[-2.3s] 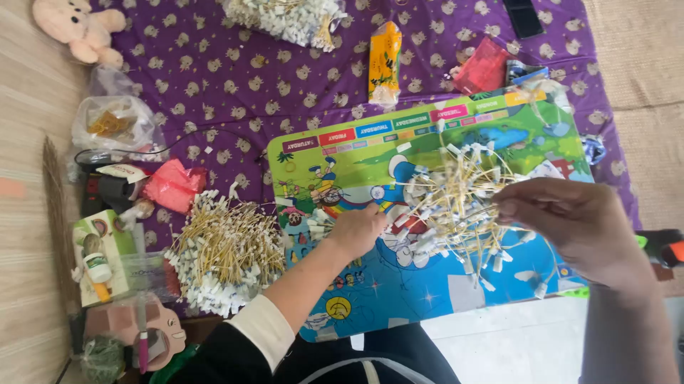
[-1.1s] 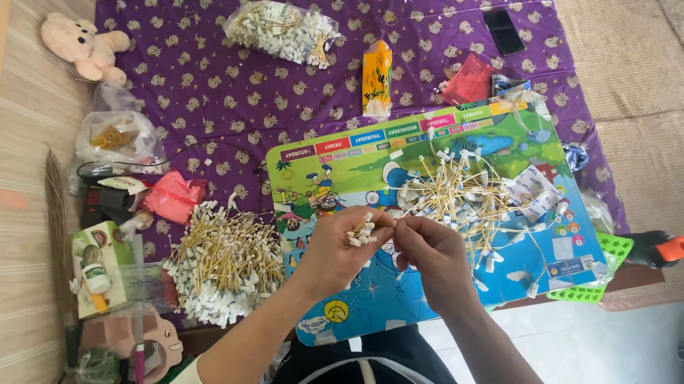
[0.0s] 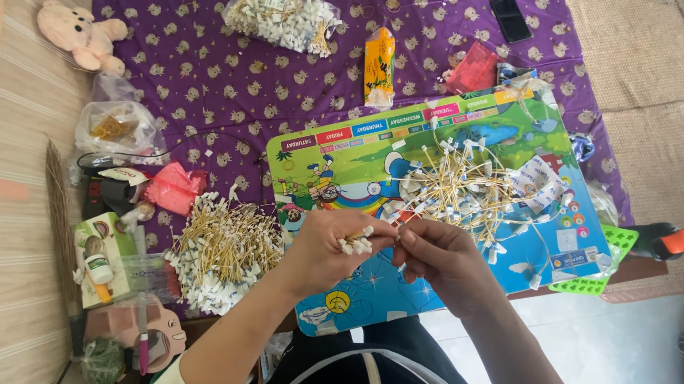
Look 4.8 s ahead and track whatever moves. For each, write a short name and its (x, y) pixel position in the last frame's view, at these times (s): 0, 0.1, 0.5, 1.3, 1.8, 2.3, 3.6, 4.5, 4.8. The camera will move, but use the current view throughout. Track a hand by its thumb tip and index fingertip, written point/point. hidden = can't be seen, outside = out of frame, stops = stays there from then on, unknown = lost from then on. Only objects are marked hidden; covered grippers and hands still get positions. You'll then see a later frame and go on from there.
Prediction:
bundle of yellow wires with white connectors: (355, 242) (358, 244) (355, 231) (357, 276) (373, 273) (361, 262) (365, 284) (287, 219) (296, 226)
yellow wire with white connectors: hidden hidden hidden hidden (434, 243) (387, 244) (395, 269) hidden hidden
left hand: (387, 244)/(397, 233) (385, 243)/(397, 233) (383, 243)/(391, 239) (353, 283)/(359, 282) (377, 274)/(375, 278) (384, 253)/(386, 246) (357, 280)/(400, 256) (302, 222)/(301, 222) (298, 237)/(297, 226)
right hand: (405, 236)/(393, 241) (401, 235)/(387, 241) (398, 244)/(386, 243) (413, 260)/(418, 260) (445, 250)/(439, 242) (395, 253)/(384, 254) (402, 264)/(398, 268) (460, 166)/(458, 161) (552, 144)/(556, 131)

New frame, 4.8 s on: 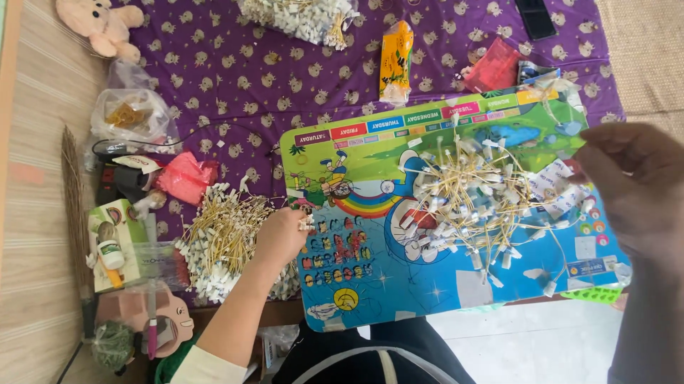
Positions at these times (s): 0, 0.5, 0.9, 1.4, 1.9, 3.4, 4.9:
bundle of yellow wires with white connectors: (305, 222) (354, 228) (361, 224) (364, 253) (359, 243) (364, 232) (349, 214)
yellow wire with white connectors: (566, 144) (453, 226) (401, 252) (385, 241) (388, 238) hidden hidden
left hand: (307, 233)/(306, 222) (350, 233)/(354, 231) (362, 234)/(357, 223) (385, 246)/(388, 240) (384, 241)/(394, 230) (382, 254)/(385, 241) (359, 218)/(361, 213)
right hand: (578, 148)/(583, 135) (471, 234)/(460, 220) (430, 231)/(421, 228) (392, 233)/(383, 236) (399, 242)/(396, 218) (389, 244)/(382, 245) (365, 222)/(364, 221)

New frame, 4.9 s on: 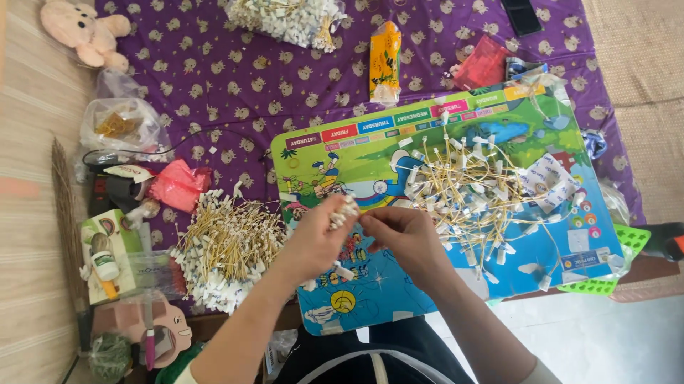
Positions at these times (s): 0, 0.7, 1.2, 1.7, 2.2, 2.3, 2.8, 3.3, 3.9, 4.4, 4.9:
bundle of yellow wires with white connectors: (342, 213) (355, 234) (338, 219) (347, 222) (349, 251) (352, 255) (351, 279) (360, 302) (359, 273) (264, 225) (327, 229)
yellow wire with white connectors: hidden hidden (427, 220) (430, 229) (375, 247) (377, 251) (383, 276) (390, 285) hidden hidden hidden
left hand: (352, 217)/(354, 212) (370, 237)/(381, 225) (331, 229)/(333, 229) (342, 230)/(341, 218) (374, 253)/(375, 250) (376, 259)/(379, 252) (367, 288)/(386, 278) (351, 297)/(392, 286) (375, 296)/(389, 272) (289, 223)/(298, 225) (326, 239)/(325, 237)
right hand: (358, 220)/(357, 220) (385, 230)/(376, 223) (442, 218)/(431, 215) (439, 219)/(432, 217) (375, 251)/(363, 253) (383, 256)/(369, 255) (393, 281)/(398, 247) (396, 282)/(386, 286) (382, 287)/(371, 288) (457, 209)/(455, 210) (412, 244)/(409, 242)

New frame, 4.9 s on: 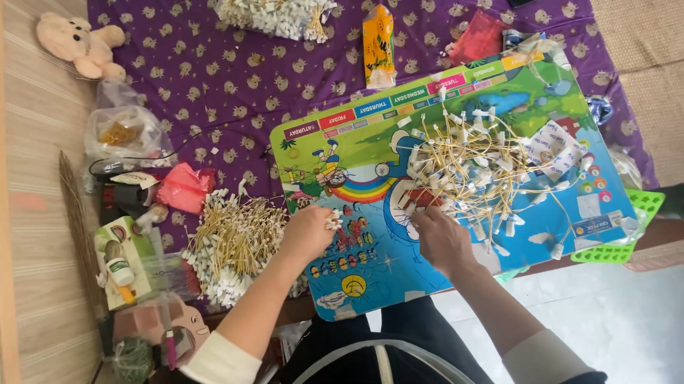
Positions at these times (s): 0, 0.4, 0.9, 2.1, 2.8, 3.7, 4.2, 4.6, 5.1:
bundle of yellow wires with white connectors: (332, 220) (342, 203) (350, 207) (357, 235) (361, 249) (359, 260) (349, 252) (355, 257) (359, 271)
yellow wire with white connectors: (413, 213) (418, 198) (469, 190) (383, 218) (391, 219) (390, 235) (387, 247) (390, 248) hidden
left hand: (332, 230)/(331, 228) (341, 215)/(340, 210) (348, 217)/(347, 208) (380, 226)/(389, 214) (378, 234)/(390, 223) (381, 249)/(392, 239) (385, 250)/(393, 241) (384, 254)/(394, 246) (385, 256)/(395, 248)
right hand: (418, 227)/(415, 226) (425, 202)/(420, 203) (491, 197)/(480, 188) (394, 218)/(377, 219) (395, 220)/(375, 227) (394, 238)/(384, 243) (396, 255)/(384, 220) (402, 252)/(391, 251) (394, 247)/(384, 254)

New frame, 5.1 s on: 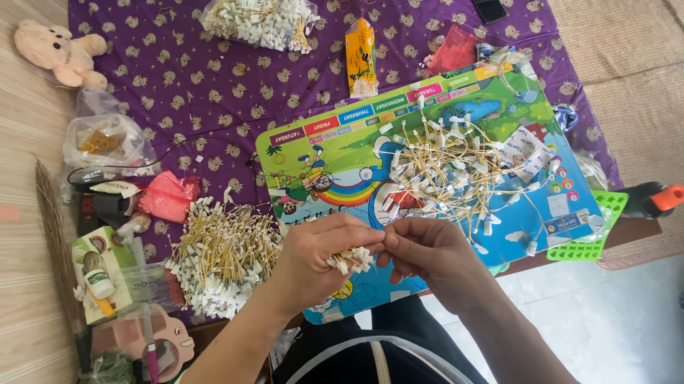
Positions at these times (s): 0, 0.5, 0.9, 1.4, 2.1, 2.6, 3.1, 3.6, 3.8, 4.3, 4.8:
bundle of yellow wires with white connectors: (351, 260) (340, 233) (295, 211) (338, 220) (329, 218) (330, 219) (341, 236) (324, 217) (334, 217) (321, 215) (334, 226)
yellow wire with white connectors: hidden hidden hidden (489, 111) (359, 210) (367, 217) (370, 220) hidden hidden hidden hidden
left hand: (375, 246)/(384, 237) (359, 247)/(363, 237) (297, 223)/(314, 202) (326, 223)/(331, 228) (355, 203)/(363, 205) (361, 215)/(365, 207) (362, 226)/(373, 216) (356, 229)/(363, 219) (362, 234)/(365, 220) (354, 221)/(357, 212) (359, 216)/(369, 208)
right hand: (383, 239)/(373, 246) (365, 238)/(360, 244) (415, 145)/(412, 146) (513, 101)/(521, 97) (372, 213)/(358, 220) (376, 221)/(365, 213) (374, 224)/(367, 226) (369, 226)/(364, 229) (363, 228)/(357, 233) (366, 219)/(360, 226) (372, 219)/(366, 226)

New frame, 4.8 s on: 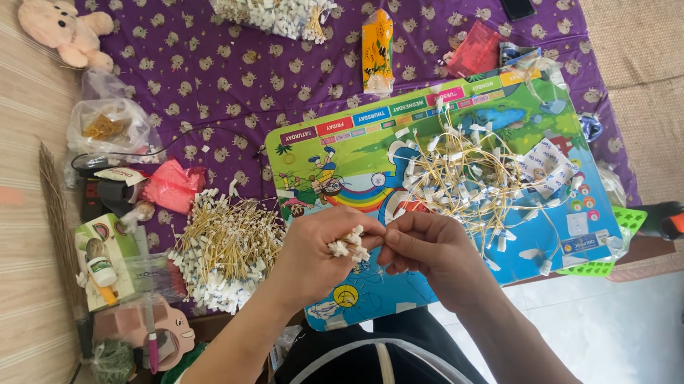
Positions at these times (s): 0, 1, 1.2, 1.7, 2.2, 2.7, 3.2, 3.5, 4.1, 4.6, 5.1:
bundle of yellow wires with white connectors: (348, 245) (300, 205) (335, 209) (339, 213) (347, 221) (349, 242) (354, 256) (351, 256) (306, 211) (327, 243) (336, 229)
yellow wire with white connectors: hidden hidden hidden (496, 116) (379, 212) (387, 229) (387, 237) (384, 238) hidden hidden hidden
left hand: (375, 235)/(388, 228) (307, 215)/(312, 225) (329, 216)/(334, 210) (332, 219)/(335, 214) (375, 219)/(384, 228) (386, 232)/(392, 226) (382, 244)/(395, 233) (380, 242)/(391, 230) (328, 209)/(331, 219) (317, 250)/(328, 242) (332, 241)/(335, 231)
right hand: (388, 236)/(380, 241) (390, 159)/(387, 148) (397, 152)/(389, 145) (506, 119)/(507, 108) (386, 220)/(378, 223) (399, 235)/(397, 200) (398, 236)/(387, 239) (392, 234)/(383, 239) (381, 164)/(378, 164) (393, 123)/(394, 119) (416, 179)/(412, 176)

